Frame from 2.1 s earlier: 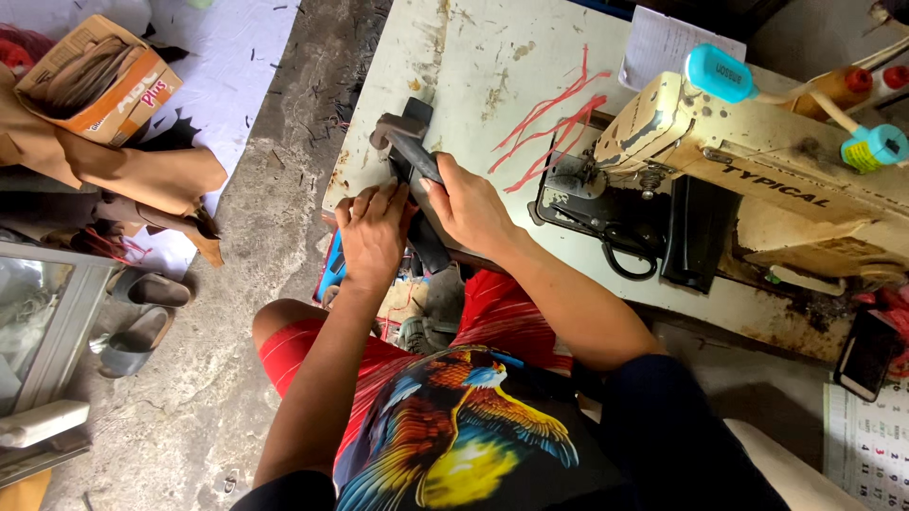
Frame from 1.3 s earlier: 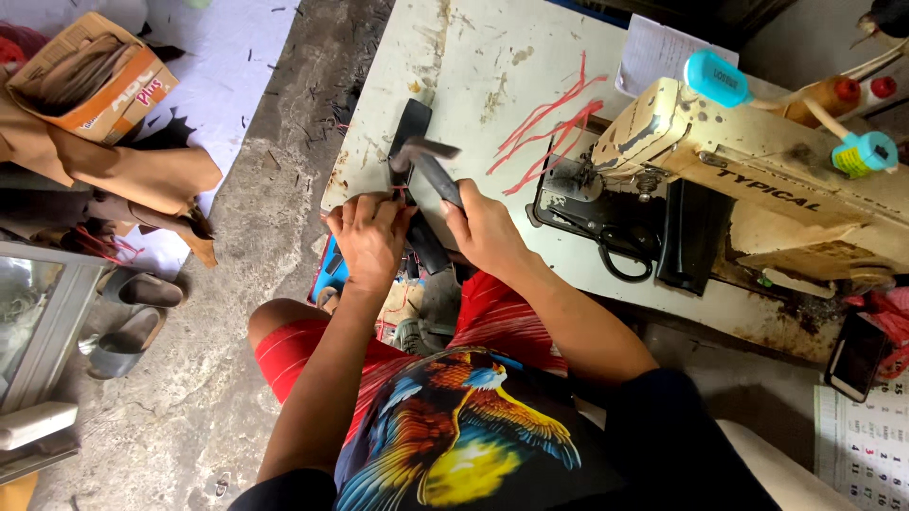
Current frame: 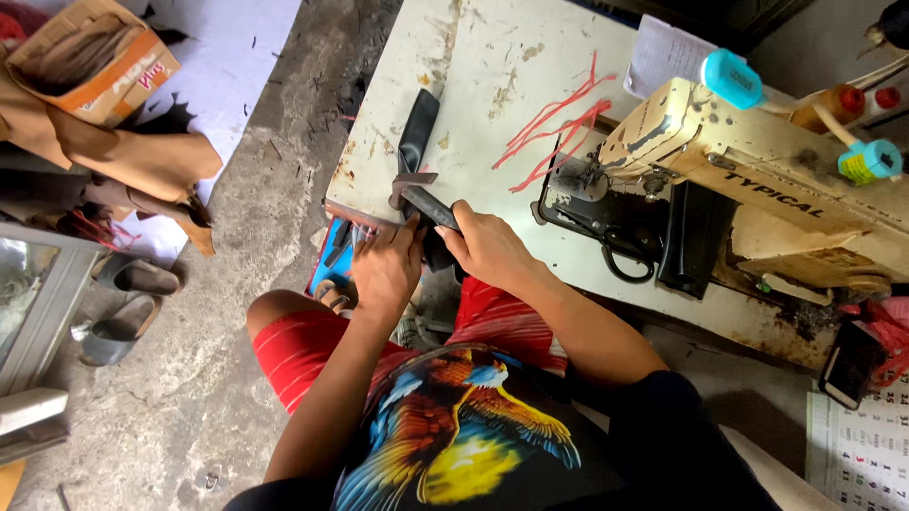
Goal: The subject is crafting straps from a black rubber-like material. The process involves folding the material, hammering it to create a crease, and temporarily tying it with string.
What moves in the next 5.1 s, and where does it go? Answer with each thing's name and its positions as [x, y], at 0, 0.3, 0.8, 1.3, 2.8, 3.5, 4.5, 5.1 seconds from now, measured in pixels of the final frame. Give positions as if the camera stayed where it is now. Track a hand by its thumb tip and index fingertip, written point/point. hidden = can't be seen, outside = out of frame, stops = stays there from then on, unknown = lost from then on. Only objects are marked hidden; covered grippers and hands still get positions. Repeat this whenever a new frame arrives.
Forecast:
hammer with dark handle: [428, 203] [427, 163] [481, 64] [498, 91] stops
black strap tied with red string: [412, 196] [410, 186] [373, 219] [376, 252] [389, 293] [385, 292] [393, 299] [387, 290]
left hand: [423, 230]/[418, 217] [421, 216]/[401, 215] [359, 226]/[369, 239] [373, 268]/[373, 265] [376, 299]/[383, 299] [363, 294]/[374, 305] [387, 295]/[393, 317] [369, 311]/[373, 311]
right hand: [444, 229]/[455, 220] [449, 193]/[461, 187] [483, 94]/[499, 65] [411, 233]/[399, 234] [407, 264]/[401, 283] [403, 267]/[426, 294] [427, 247]/[443, 293] [426, 243]/[438, 290]

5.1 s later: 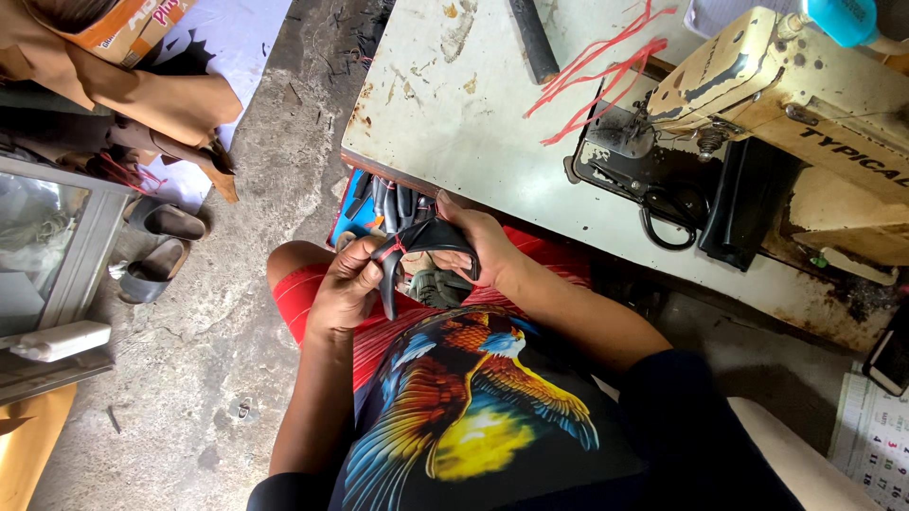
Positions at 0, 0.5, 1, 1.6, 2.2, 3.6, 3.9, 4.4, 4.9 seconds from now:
black strap tied with red string: [398, 243] [392, 243] [402, 272] [408, 259] [363, 207] hidden hidden hidden hidden
black rubber strap: [746, 206] [746, 206] [746, 206] [746, 206] [746, 206] [803, 233] [724, 305] [430, 161] [424, 108]
left hand: [379, 263]/[383, 264] [332, 237]/[382, 251] [402, 264]/[386, 280] [364, 302]/[363, 305] [375, 212]/[351, 211] [397, 240]/[390, 234] [437, 264]/[440, 255] [437, 202]/[432, 162] [428, 132]/[421, 80]
right hand: [440, 194]/[451, 245] [442, 191]/[441, 237] [403, 259]/[422, 274] [428, 245]/[440, 244] [472, 270]/[472, 251] [815, 258]/[823, 236] [803, 360]/[778, 315] [461, 235]/[453, 212] [446, 168]/[451, 100]

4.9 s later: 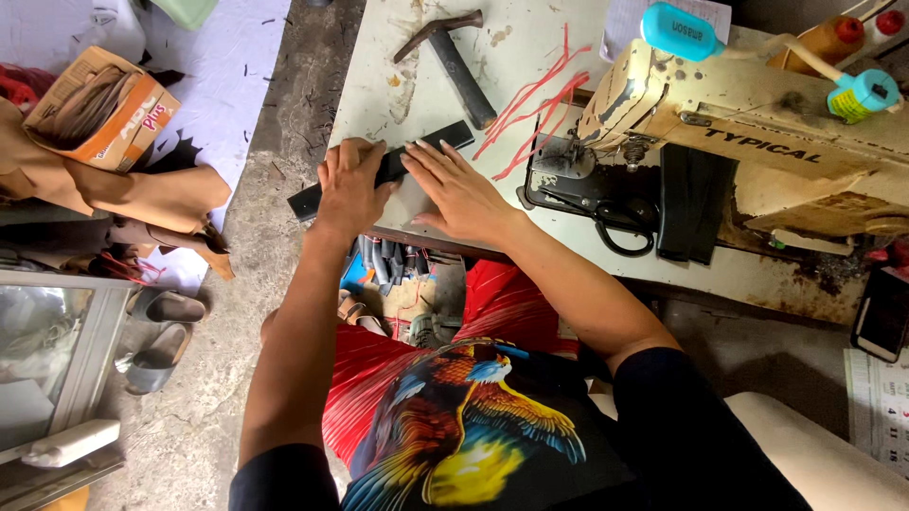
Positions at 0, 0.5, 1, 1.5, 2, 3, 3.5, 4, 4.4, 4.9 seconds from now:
left hand: [393, 190]/[380, 147] [386, 179]/[373, 158] [388, 177]/[375, 157] [388, 172]/[380, 169] [386, 164]/[378, 166] [391, 165]/[386, 156] [391, 159]/[389, 172] [386, 161]/[389, 159] [389, 169]/[393, 161] [393, 177]/[397, 175]

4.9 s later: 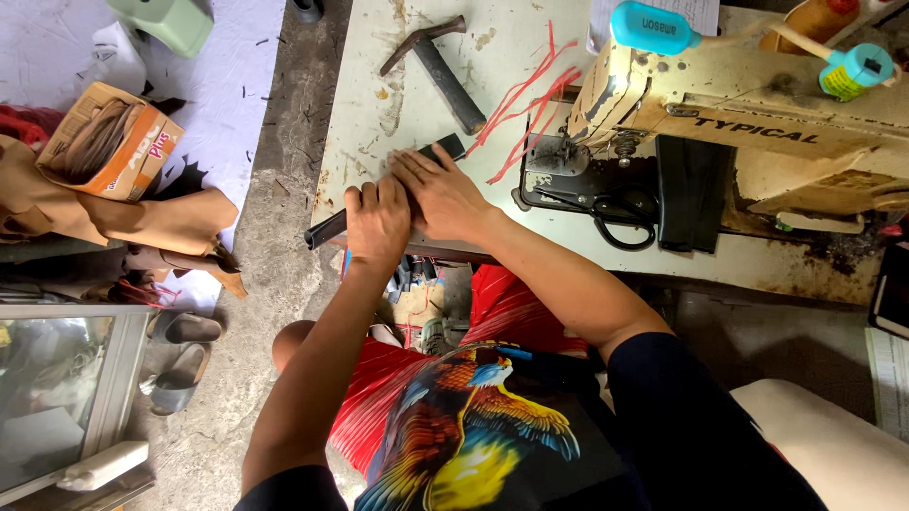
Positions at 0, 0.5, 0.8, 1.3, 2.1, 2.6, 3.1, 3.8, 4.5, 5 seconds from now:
black rubber strap: [389, 189] [390, 188] [386, 191] [381, 198] [364, 217] [359, 227] [382, 253] [376, 258] [381, 264] [380, 265]
left hand: [389, 191]/[392, 189] [383, 200]/[385, 197] [384, 215]/[381, 201] [392, 238]/[379, 217] [362, 227]/[357, 207] [358, 220]/[362, 222] [375, 254]/[397, 241] [369, 269]/[360, 261] [372, 276]/[373, 263] [375, 277]/[381, 261]
right hand: [409, 215]/[392, 162] [411, 225]/[390, 166] [414, 231]/[386, 176] [410, 249]/[385, 190] [378, 217]/[389, 218] [359, 240]/[369, 258] [389, 259]/[391, 272] [399, 262]/[399, 253] [404, 261]/[387, 260] [403, 255]/[393, 254]

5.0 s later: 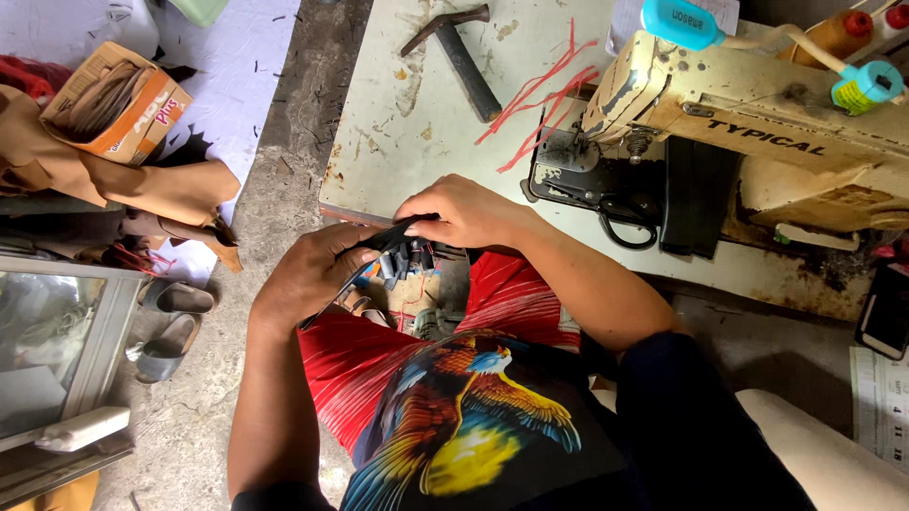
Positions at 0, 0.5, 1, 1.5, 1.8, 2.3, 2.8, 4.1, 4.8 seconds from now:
black rubber strap: [386, 237] [385, 226] [379, 222] [356, 209] [367, 219] [367, 217] [377, 228] [383, 229] [374, 215]
left hand: [382, 248]/[388, 233] [383, 241]/[381, 229] [386, 235]/[378, 215] [355, 206]/[365, 214] [359, 202]/[364, 223] [362, 204]/[356, 225] [381, 230]/[371, 232] [375, 227]/[368, 223] [381, 225]/[381, 229]
right hand: [410, 230]/[400, 228] [410, 216]/[404, 222] [400, 227]/[410, 228] [392, 234]/[375, 204] [395, 241]/[396, 256] [399, 243]/[388, 252] [392, 210]/[385, 162] [414, 220]/[406, 208] [416, 224]/[423, 191]

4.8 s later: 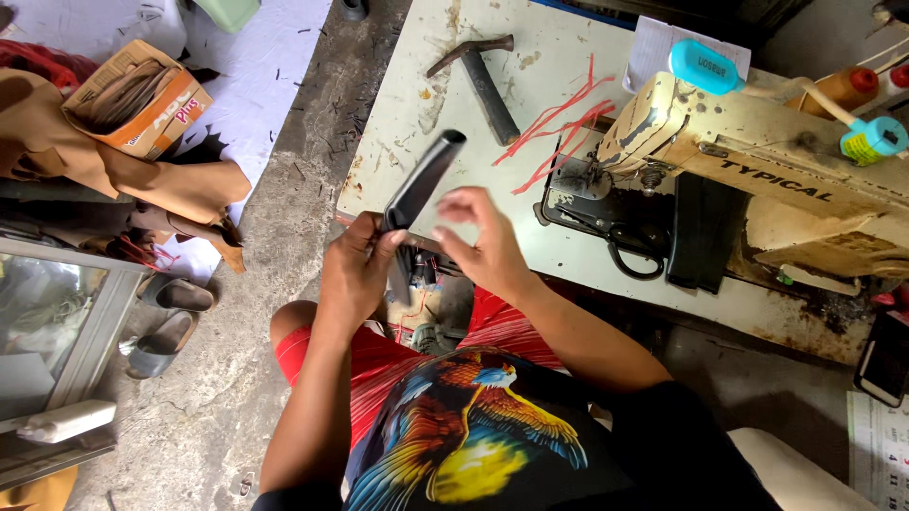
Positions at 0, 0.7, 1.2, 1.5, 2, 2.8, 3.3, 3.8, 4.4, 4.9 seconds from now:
black rubber strap: [393, 224] [407, 228] [407, 227] [405, 229] [405, 223] [407, 228] [408, 227] [408, 227] [411, 237] [405, 232]
left hand: [400, 234]/[398, 238] [402, 245]/[401, 219] [399, 242]/[396, 224] [400, 246]/[397, 225] [391, 237]/[391, 219] [396, 237]/[391, 236] [402, 234]/[396, 236] [410, 237]/[404, 234] [405, 246]/[410, 237] [406, 242]/[412, 227]
right hand: [434, 236]/[443, 204] [425, 219]/[427, 214] [426, 222]/[420, 215] [425, 224]/[435, 226] [434, 218]/[423, 208] [430, 218]/[440, 220] [431, 220]/[422, 214] [424, 219]/[434, 236] [426, 229]/[420, 225] [426, 216]/[423, 218]

